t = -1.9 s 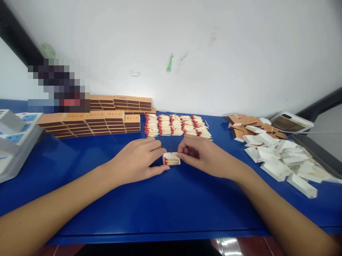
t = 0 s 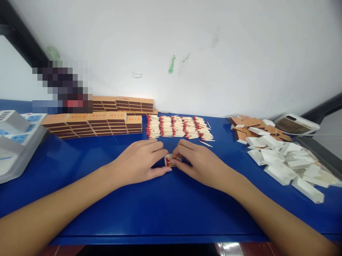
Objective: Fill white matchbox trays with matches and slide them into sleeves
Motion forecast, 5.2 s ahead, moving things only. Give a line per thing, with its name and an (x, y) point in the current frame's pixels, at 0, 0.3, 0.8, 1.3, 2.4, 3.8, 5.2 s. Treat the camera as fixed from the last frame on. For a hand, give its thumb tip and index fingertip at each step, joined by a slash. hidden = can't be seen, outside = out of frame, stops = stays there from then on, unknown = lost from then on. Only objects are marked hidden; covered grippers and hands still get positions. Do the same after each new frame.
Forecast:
red-tipped match: (206, 144) (206, 144) (202, 144) (202, 144) (174, 158) hidden hidden
right hand: (173, 159)/(175, 160) (202, 139)/(206, 142) (204, 143)/(208, 147) (205, 142)/(209, 146) (180, 158)/(180, 160) (184, 152)/(187, 155) (180, 158)/(181, 160)

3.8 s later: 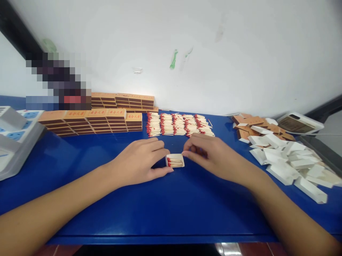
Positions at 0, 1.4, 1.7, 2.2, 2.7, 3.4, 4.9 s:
left hand: (172, 167)/(168, 158) (171, 167)/(167, 157) (171, 164)/(166, 154) (169, 162)/(165, 152) (170, 164)/(165, 155) stops
right hand: (186, 151)/(189, 154) (181, 157)/(182, 159) (185, 153)/(187, 157) (189, 156)/(190, 159) (181, 160)/(182, 161) (184, 155)/(184, 158) (194, 144)/(195, 147)

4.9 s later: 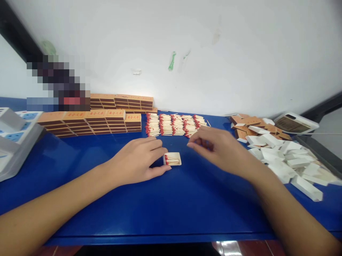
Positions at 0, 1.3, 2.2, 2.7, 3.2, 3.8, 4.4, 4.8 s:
red-tipped match: hidden (206, 137) (174, 156) hidden hidden hidden hidden hidden
red-tipped match: hidden hidden hidden (206, 137) (205, 138) (205, 137) (173, 157) hidden
right hand: (193, 144)/(193, 147) (207, 136)/(207, 139) (181, 154)/(180, 156) (211, 133)/(212, 137) (211, 138)/(211, 140) (210, 138)/(211, 141) (180, 158)/(178, 161) (193, 145)/(193, 147)

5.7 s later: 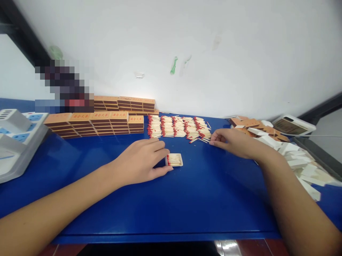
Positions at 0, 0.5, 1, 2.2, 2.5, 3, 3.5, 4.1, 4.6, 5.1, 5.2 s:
red-tipped match: (205, 142) (197, 143) (176, 159) hidden hidden hidden hidden hidden hidden hidden hidden
red-tipped match: hidden hidden hidden (197, 139) (175, 157) (174, 160) hidden hidden hidden hidden hidden
red-tipped match: (194, 140) (194, 140) (194, 140) (194, 140) (194, 140) (194, 140) (193, 141) (176, 157) (174, 159) hidden hidden
right hand: (211, 141)/(213, 144) (199, 145)/(203, 149) (182, 158)/(184, 161) (200, 140)/(203, 144) (180, 157)/(180, 160) (180, 161)/(181, 164) (196, 140)/(194, 142) (180, 155)/(183, 158) (177, 159)/(180, 162) (199, 138)/(198, 141) (198, 139)/(197, 141)

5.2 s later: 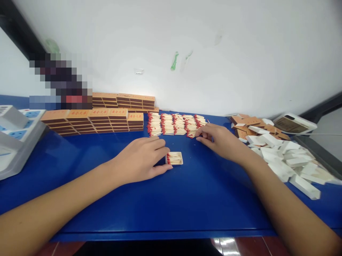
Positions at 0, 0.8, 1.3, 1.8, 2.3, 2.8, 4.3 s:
red-tipped match: (194, 136) (192, 138) (174, 154) hidden hidden hidden hidden
red-tipped match: hidden hidden hidden (194, 136) (194, 137) (174, 153) hidden
red-tipped match: hidden hidden hidden hidden hidden (195, 137) (174, 157)
right hand: (198, 137)/(198, 139) (193, 139)/(198, 143) (178, 153)/(177, 155) (197, 137)/(196, 139) (196, 137)/(198, 140) (178, 154)/(178, 157) (178, 158)/(178, 158)

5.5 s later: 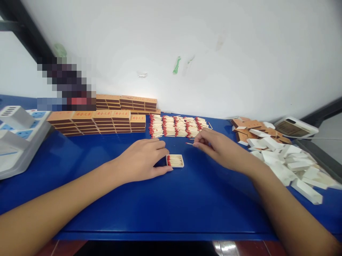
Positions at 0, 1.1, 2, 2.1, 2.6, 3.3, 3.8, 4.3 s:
red-tipped match: hidden (195, 138) (176, 156) hidden hidden hidden hidden hidden
red-tipped match: hidden hidden hidden hidden (196, 137) (175, 155) hidden hidden
right hand: (194, 144)/(197, 148) (198, 138)/(197, 140) (184, 151)/(183, 153) (191, 142)/(190, 145) (200, 136)/(200, 139) (181, 156)/(181, 158) (196, 136)/(196, 137) (197, 136)/(199, 139)

